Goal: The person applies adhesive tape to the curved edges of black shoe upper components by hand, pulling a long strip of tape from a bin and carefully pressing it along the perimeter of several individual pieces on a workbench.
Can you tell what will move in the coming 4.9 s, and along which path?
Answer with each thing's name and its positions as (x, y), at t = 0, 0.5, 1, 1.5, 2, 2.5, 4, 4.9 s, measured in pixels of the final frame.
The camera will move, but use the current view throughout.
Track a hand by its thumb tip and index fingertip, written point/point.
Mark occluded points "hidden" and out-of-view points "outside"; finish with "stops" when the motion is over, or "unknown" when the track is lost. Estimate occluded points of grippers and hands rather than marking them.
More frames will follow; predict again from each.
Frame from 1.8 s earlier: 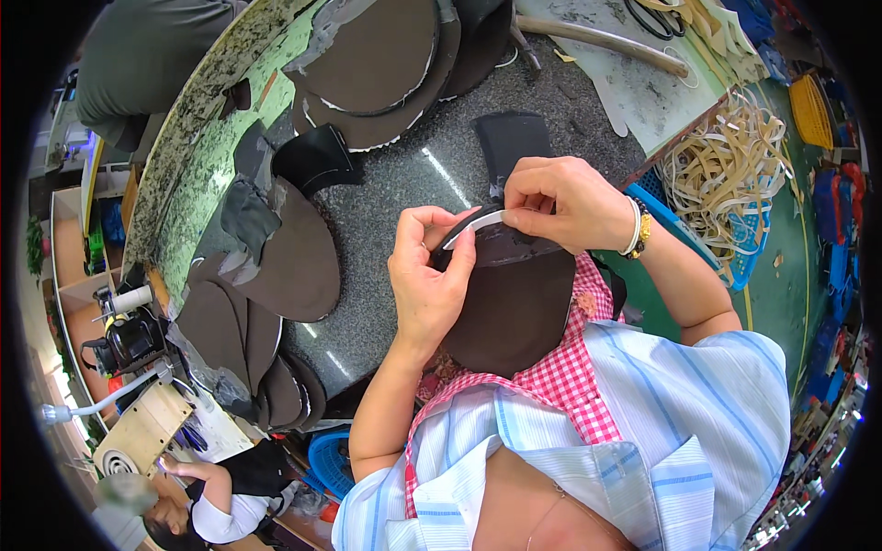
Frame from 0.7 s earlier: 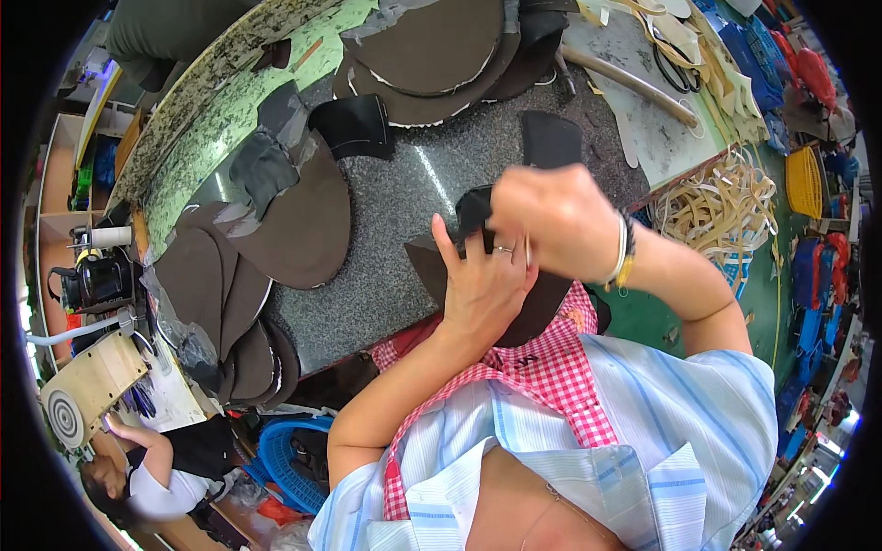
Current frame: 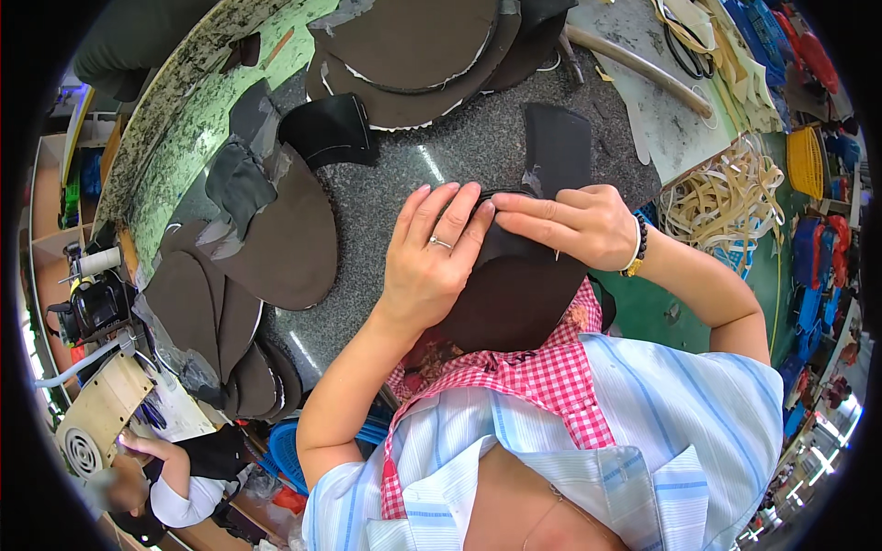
dark shoe upper piece: (513, 287) (507, 289) (497, 288) (526, 309) (549, 297) (515, 307) (261, 265) (261, 265)
dark shoe upper piece: (411, 39) (411, 39) (411, 39) (411, 39) (411, 39) (411, 39) (411, 39) (494, 184)
long white adhesive tape strip: (557, 253) (544, 234) (531, 214) (570, 257) (632, 266) (578, 206) (522, 231) (571, 144)
left hand: (455, 242)/(485, 204) (445, 270)/(471, 214) (466, 236)/(450, 214) (482, 248)/(452, 171) (507, 259)/(492, 216) (481, 252)/(479, 239) (527, 253)/(504, 215) (462, 129)/(417, 71)
right hand: (548, 237)/(512, 208) (558, 247)/(512, 229) (500, 239)/(504, 206) (511, 275)/(497, 187) (565, 289)/(529, 220) (530, 266)/(519, 245) (527, 253)/(522, 246) (586, 159)/(587, 146)

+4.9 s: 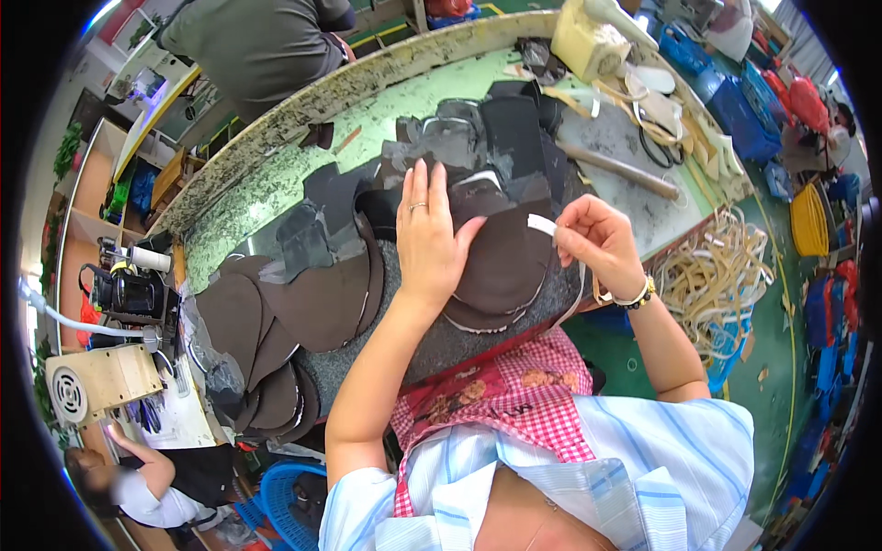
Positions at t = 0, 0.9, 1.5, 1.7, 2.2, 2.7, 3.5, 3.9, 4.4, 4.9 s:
dark shoe upper piece: (496, 259) (500, 357) (500, 359) (501, 362) (521, 349) (506, 344) (501, 354) (500, 348) (292, 287) (292, 287)
dark shoe upper piece: (485, 321) (485, 321) (485, 321) (485, 321) (485, 321) (485, 321) (485, 321) (485, 321) (485, 321) (500, 302)
long white adhesive tape strip: (549, 227) (475, 295) (490, 287) (494, 294) (504, 241) (538, 247) (542, 320) (532, 267) (516, 292) (591, 271)
left hand: (477, 220)/(448, 176) (485, 312)/(481, 272) (481, 297)/(482, 280) (489, 302)/(487, 289) (514, 319)/(514, 288) (479, 302)/(488, 276) (474, 333)/(477, 290) (482, 304)/(473, 281) (463, 228)/(450, 180) (483, 266)/(488, 246)
right hand: (559, 237)/(560, 228) (495, 295)/(498, 288) (515, 285)/(521, 281) (519, 273)/(530, 275) (495, 242)/(507, 227) (526, 287)/(527, 234) (556, 312)/(528, 303) (513, 299)/(522, 264) (519, 314)/(511, 290) (590, 289)/(584, 270)

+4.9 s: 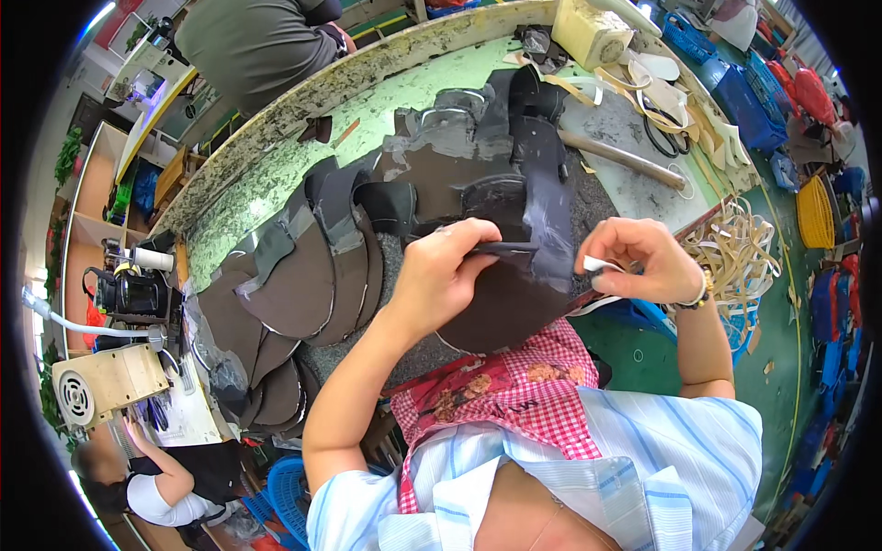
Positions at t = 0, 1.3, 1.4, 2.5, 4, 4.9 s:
dark shoe upper piece: (503, 296) (484, 336) (484, 335) (504, 338) stops
long white adhesive tape strip: (597, 264) (483, 271) (483, 271) (554, 289) (528, 307) (534, 271)
left hand: (486, 259)/(490, 238) (477, 285)/(473, 258) (475, 283)/(472, 259) (476, 309)/(485, 299) (464, 295)/(484, 272) (487, 300)/(479, 275)
right hand: (596, 283)/(590, 263) (505, 275)/(513, 270) (504, 275)/(512, 270) (535, 254)/(540, 247) (534, 299)/(537, 294) (510, 291)/(532, 268)

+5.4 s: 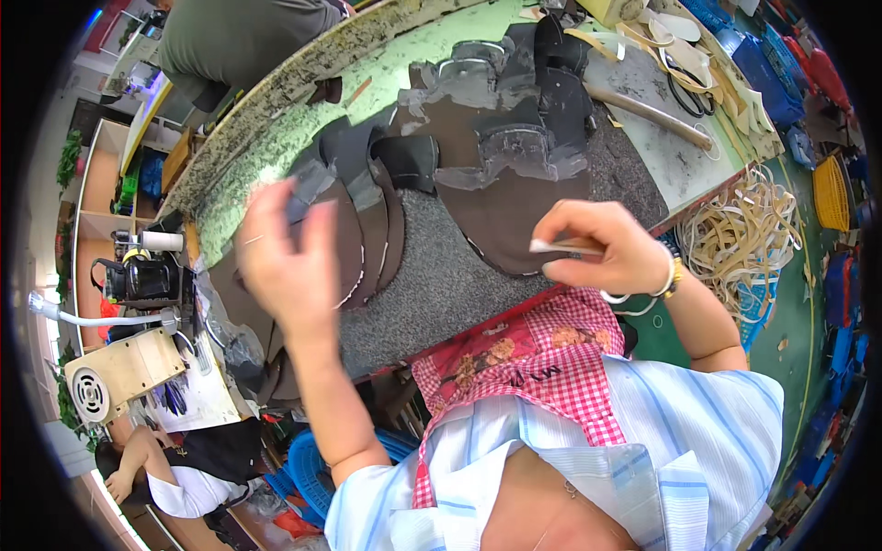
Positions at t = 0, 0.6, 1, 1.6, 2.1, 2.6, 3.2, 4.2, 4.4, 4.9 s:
dark shoe upper piece: (306, 220) (305, 253) stops
dark shoe upper piece: (510, 209) (536, 316) (526, 322) (527, 324) (522, 327) (521, 337) (542, 310) (513, 316) stops
long white adhesive tape strip: (549, 247) (565, 251) (522, 256) (523, 257) (533, 268) (529, 275) (550, 198) (545, 274) (548, 274) (562, 269)
left hand: (342, 208)/(312, 183) (502, 233)/(506, 204) (511, 268)/(507, 229) (513, 259)/(511, 243) (513, 278)/(508, 259) (526, 284)/(517, 266) (550, 292)/(542, 248) (478, 260)/(505, 231) (476, 263)/(505, 232) (483, 300)/(488, 266)
right hand: (557, 263)/(548, 240) (580, 241)/(584, 237) (540, 256)/(547, 248) (544, 259)/(556, 254) (560, 281)/(558, 260) (554, 269)/(561, 268) (533, 207)/(552, 193) (553, 272)/(555, 259) (555, 273)/(556, 262) (569, 269)/(548, 255)

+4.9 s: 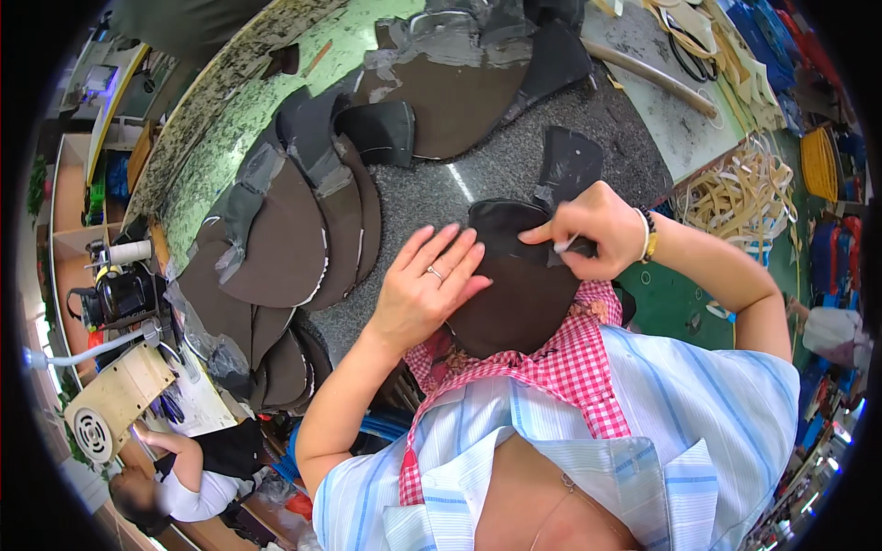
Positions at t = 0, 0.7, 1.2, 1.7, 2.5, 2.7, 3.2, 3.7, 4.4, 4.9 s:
dark shoe upper piece: (513, 292) (485, 267) (272, 240) stops
dark shoe upper piece: (444, 99) (444, 99) (453, 89) (505, 195) (526, 286) (523, 285) (522, 287) (527, 289) (543, 286) (521, 283)
long white adhesive tape strip: (564, 245) (607, 162) (588, 221) (567, 239) (505, 220) (498, 216) (542, 212) (520, 219) (536, 157) (573, 197)
left hand: (476, 279)/(480, 243) (421, 253)/(405, 225) (453, 159)/(464, 118) (546, 244)/(545, 217) (507, 231)/(498, 188) (509, 233)/(499, 193) (498, 226)/(492, 207) (513, 228)/(504, 216) (544, 254)/(532, 210) (480, 223)/(501, 178)
right hand: (571, 244)/(548, 231) (588, 193)/(600, 161) (593, 239)/(585, 215) (563, 272)/(545, 233) (528, 223)/(532, 211) (517, 218)/(523, 208) (602, 214)/(608, 182) (551, 200)/(558, 197) (520, 170)/(534, 147) (558, 219)/(575, 190)

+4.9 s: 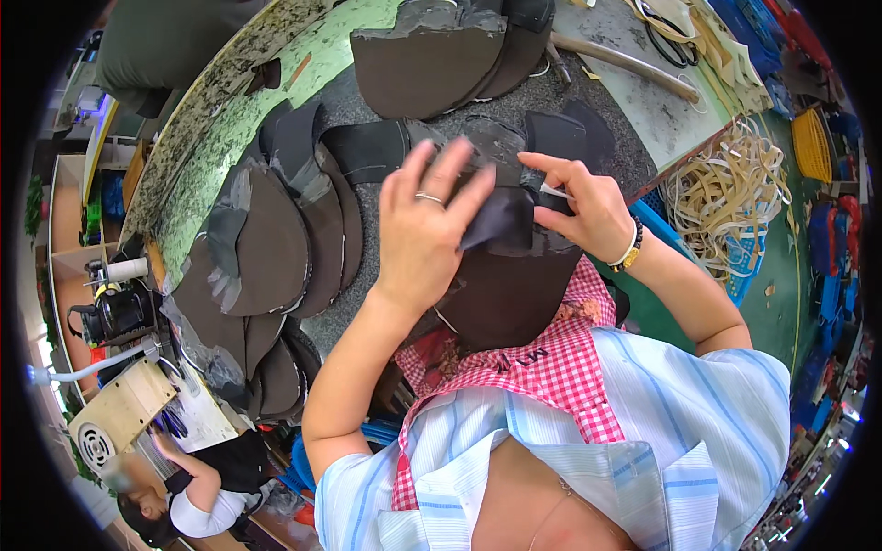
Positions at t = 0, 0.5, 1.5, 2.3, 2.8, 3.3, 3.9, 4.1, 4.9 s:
dark shoe upper piece: (507, 282) (504, 284) (265, 255) (259, 249) stops
dark shoe upper piece: (475, 149) (475, 149) (475, 149) (516, 281) (512, 284) (512, 281) (521, 279) (520, 281) (528, 276)
long white adhesive tape strip: (554, 191) (534, 237) (593, 239) (490, 225) (474, 214) (517, 197) (501, 204) (502, 205) (509, 172)
left hand: (461, 224)/(478, 177) (467, 238)/(485, 203) (220, 244)/(181, 220) (479, 228)/(470, 190) (467, 222)/(473, 187) (466, 220)/(471, 194) (493, 219)/(482, 200) (490, 215)/(484, 188) (513, 250)/(521, 235)
right hand: (541, 215)/(555, 184) (547, 232)/(543, 220) (593, 205)/(555, 163) (508, 221)/(508, 212) (496, 208)/(501, 193) (562, 213)/(554, 153) (530, 196)/(534, 187) (537, 204)/(543, 196) (501, 194)/(505, 165)

